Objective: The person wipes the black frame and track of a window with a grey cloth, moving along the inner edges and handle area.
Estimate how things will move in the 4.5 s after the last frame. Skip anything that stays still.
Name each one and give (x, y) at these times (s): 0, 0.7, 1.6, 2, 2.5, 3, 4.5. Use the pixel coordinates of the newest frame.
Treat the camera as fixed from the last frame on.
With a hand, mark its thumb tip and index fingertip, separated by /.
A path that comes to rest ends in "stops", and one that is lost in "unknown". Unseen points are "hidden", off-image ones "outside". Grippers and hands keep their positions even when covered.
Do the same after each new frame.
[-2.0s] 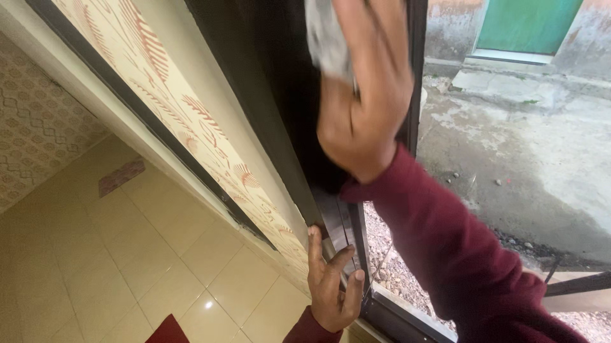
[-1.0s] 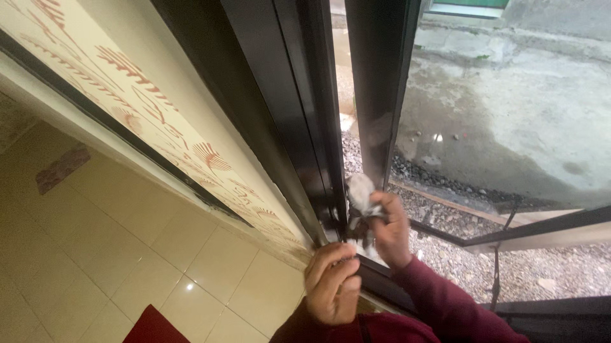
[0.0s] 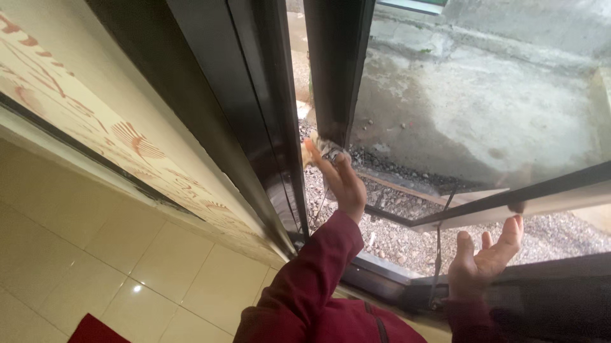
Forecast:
grey cloth: (323, 150) (325, 156) (334, 176) (331, 178) (334, 102) (332, 185) (480, 251)
left hand: (336, 152)/(307, 138) (331, 146)/(343, 155) (327, 173)/(336, 170) (320, 167)/(330, 162) (347, 110)/(359, 120) (326, 175)/(329, 169) (334, 208)/(318, 173)
right hand: (466, 237)/(516, 219) (468, 243)/(514, 222) (472, 246)/(511, 224) (472, 249)/(506, 228) (470, 251)/(505, 230) (462, 255)/(486, 234) (479, 253)/(495, 248)

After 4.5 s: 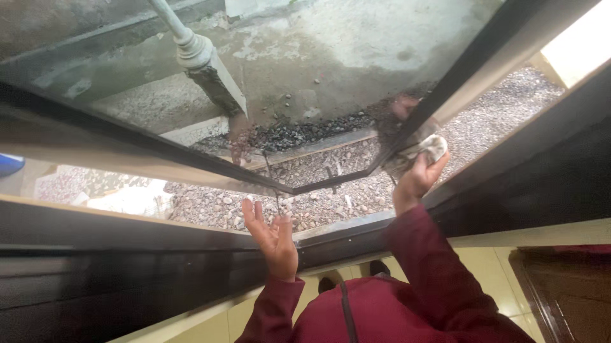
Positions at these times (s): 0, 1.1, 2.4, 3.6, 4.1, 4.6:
grey cloth: (423, 152) (551, 50) outside (460, 130) (415, 160) (462, 85)
left hand: (286, 219)/(248, 201) (278, 221)/(232, 204) (276, 217)/(237, 200) (275, 226)/(236, 204) (280, 229)/(242, 208) (286, 233)/(254, 209)
right hand: (423, 153)/(430, 140) (499, 72)/(568, 36) outside (445, 147)/(465, 127) (405, 166)/(423, 157) (348, 120)/(411, 85)

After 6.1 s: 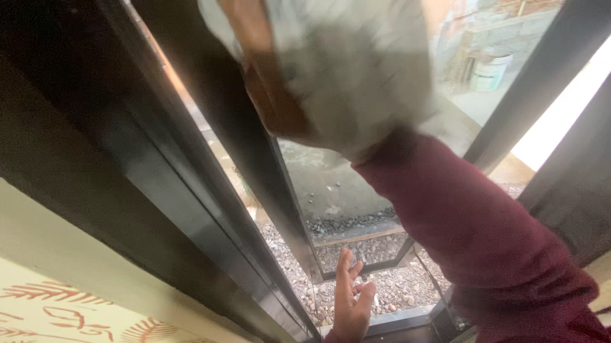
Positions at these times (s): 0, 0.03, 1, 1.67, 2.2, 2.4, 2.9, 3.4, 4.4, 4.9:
grey cloth: (344, 71) (343, 79) (490, 237) outside outside outside (432, 335) outside outside outside
black-framed glass window sash: (348, 176) (348, 176) (348, 176) (348, 176) (348, 176) (348, 176) (377, 209) (386, 257) (407, 340) (409, 339)
metal window handle: (360, 264) (360, 264) (360, 264) (360, 264) (360, 264) (360, 264) (388, 256) (394, 282) outside outside
left hand: (371, 285)/(345, 250) (369, 284)/(344, 250) (373, 310)/(351, 274) outside outside (388, 316)/(377, 303) (384, 272)/(385, 273) (390, 280)/(394, 287) outside outside
right hand: (410, 201)/(412, 188) (413, 202)/(415, 190) (431, 236)/(427, 220) outside outside outside (440, 336)/(434, 321) outside outside outside

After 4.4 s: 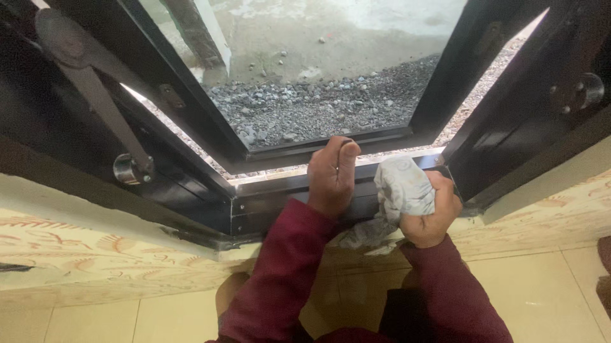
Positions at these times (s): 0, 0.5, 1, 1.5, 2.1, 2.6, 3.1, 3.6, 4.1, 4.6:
grey cloth: (399, 195) (399, 193) (405, 191) (402, 191) (421, 194) (466, 216) (311, 181) (369, 174) (364, 177) (415, 180)
black-framed glass window sash: (310, 71) (321, 84) (326, 104) (322, 105) stops
metal window handle: (346, 144) (348, 144) (348, 152) (343, 160) (352, 172) (348, 184) hidden hidden hidden (373, 182)
left hand: (353, 142)/(355, 152) (354, 148)/(356, 147) (351, 159)/(355, 160) (350, 164)/(354, 169) (357, 181)/(356, 159) (401, 217)/(405, 185) (273, 235)/(272, 227) (294, 196)/(296, 191) (313, 192)/(315, 187) (310, 190)/(312, 183)
right hand: (404, 182)/(419, 175) (409, 182)/(419, 171) (415, 185)/(430, 171) (411, 184)/(429, 172) (433, 183)/(450, 176) (474, 208)/(502, 206) (295, 190)/(293, 178) (392, 177)/(383, 162) (363, 192)/(359, 177) (423, 198)/(420, 179)

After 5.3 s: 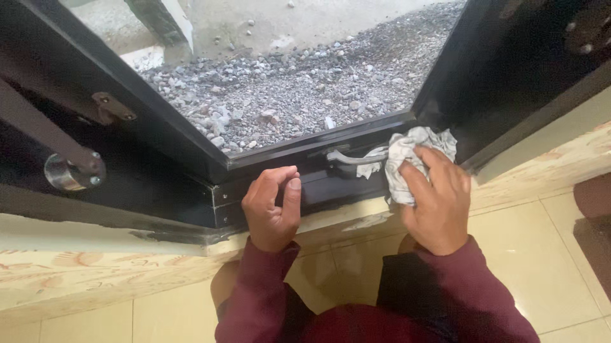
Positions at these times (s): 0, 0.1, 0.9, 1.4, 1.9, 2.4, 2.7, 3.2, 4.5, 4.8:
grey cloth: (413, 159) (415, 157) (473, 186) (416, 159) (425, 182) (347, 169) (408, 161) (406, 207) (422, 167) (366, 140)
right hand: (411, 189)/(406, 168) (417, 184)/(411, 162) (488, 192)/(491, 183) (419, 192)/(416, 156) (429, 189)/(433, 171) (340, 184)/(338, 162) (398, 182)/(407, 155) (411, 211)/(417, 197) (427, 182)/(423, 155) (363, 152)/(358, 136)

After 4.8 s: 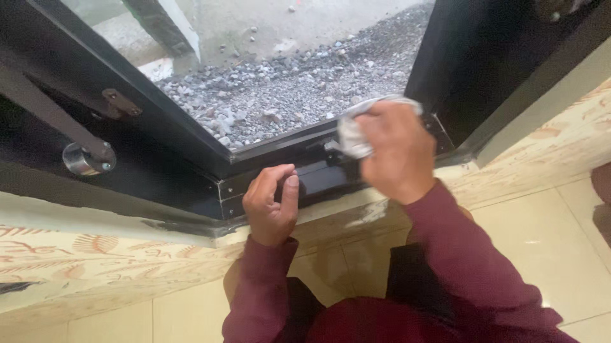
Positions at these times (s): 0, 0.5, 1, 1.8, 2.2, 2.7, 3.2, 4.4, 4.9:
grey cloth: (363, 126) (395, 120) (410, 128) (273, 164) (245, 190) (309, 172) (265, 183) (215, 180) (210, 185)
left hand: (292, 173)/(290, 166) (292, 173)/(290, 166) (293, 176)/(290, 168) (273, 208)/(276, 204) (251, 271)/(253, 249) (258, 264)/(259, 248) (267, 259)/(268, 250) (262, 252)/(265, 246) (266, 251)/(268, 246)
right hand: (361, 137)/(355, 122) (402, 128)/(400, 99) (413, 153)/(417, 116) (267, 174)/(267, 163) (236, 228)/(229, 209) (301, 202)/(289, 183) (254, 213)/(247, 195) (220, 186)/(204, 164) (220, 189)/(199, 158)

